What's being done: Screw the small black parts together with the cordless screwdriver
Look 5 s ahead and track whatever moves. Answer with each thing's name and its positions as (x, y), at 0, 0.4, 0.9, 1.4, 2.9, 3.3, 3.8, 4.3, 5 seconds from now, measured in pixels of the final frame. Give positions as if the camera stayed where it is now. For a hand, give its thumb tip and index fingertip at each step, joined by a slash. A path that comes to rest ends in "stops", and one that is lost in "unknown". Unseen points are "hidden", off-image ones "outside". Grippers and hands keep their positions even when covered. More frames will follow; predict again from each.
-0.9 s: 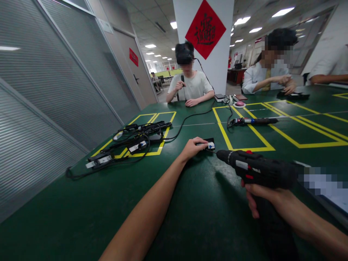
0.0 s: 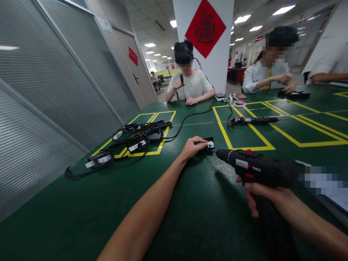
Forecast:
right hand: (247, 181)/(242, 189) (248, 180)/(241, 182) (247, 179)/(244, 189) (247, 179)/(242, 187) (245, 178)/(241, 187) (246, 180)/(247, 194) (246, 180)/(241, 187) (242, 179)/(245, 199) (244, 179)/(243, 193)

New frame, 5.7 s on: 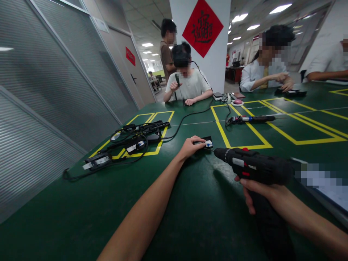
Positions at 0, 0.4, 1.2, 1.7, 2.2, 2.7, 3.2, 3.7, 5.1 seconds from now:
right hand: (241, 178)/(240, 188) (241, 178)/(245, 199) (241, 177)/(239, 188) (242, 178)/(240, 188) (242, 176)/(242, 192) (243, 178)/(245, 198) (241, 177)/(239, 190) (240, 177)/(242, 193) (242, 177)/(239, 187)

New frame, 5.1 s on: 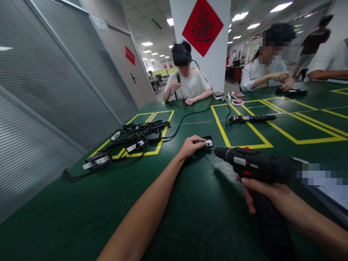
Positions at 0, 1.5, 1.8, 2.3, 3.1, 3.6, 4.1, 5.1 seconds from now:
right hand: (242, 177)/(239, 187) (242, 176)/(241, 190) (244, 177)/(240, 188) (242, 177)/(245, 196) (244, 176)/(239, 186) (244, 176)/(240, 187) (243, 176)/(240, 188) (242, 177)/(245, 199)

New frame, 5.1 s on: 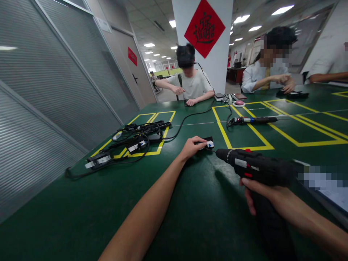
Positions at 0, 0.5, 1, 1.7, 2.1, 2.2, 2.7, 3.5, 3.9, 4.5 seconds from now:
right hand: (244, 179)/(247, 201) (243, 176)/(247, 201) (243, 174)/(242, 189) (245, 175)/(240, 189) (245, 177)/(238, 184) (244, 177)/(237, 181) (245, 176)/(241, 186) (246, 176)/(242, 185) (245, 176)/(244, 187) (245, 176)/(244, 188)

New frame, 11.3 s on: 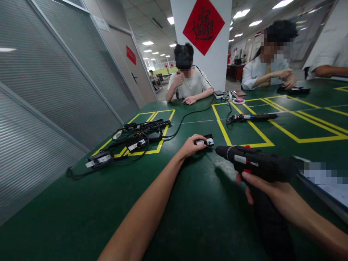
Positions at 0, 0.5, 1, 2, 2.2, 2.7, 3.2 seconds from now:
black cordless screwdriver: (259, 166) (263, 165) (247, 173) (218, 186) (218, 190) stops
left hand: (206, 146)/(207, 140) (205, 146)/(207, 140) (204, 145)/(205, 140) (207, 150)/(209, 143) (208, 151)/(209, 141) (192, 136)/(190, 129) (145, 160)/(148, 159)

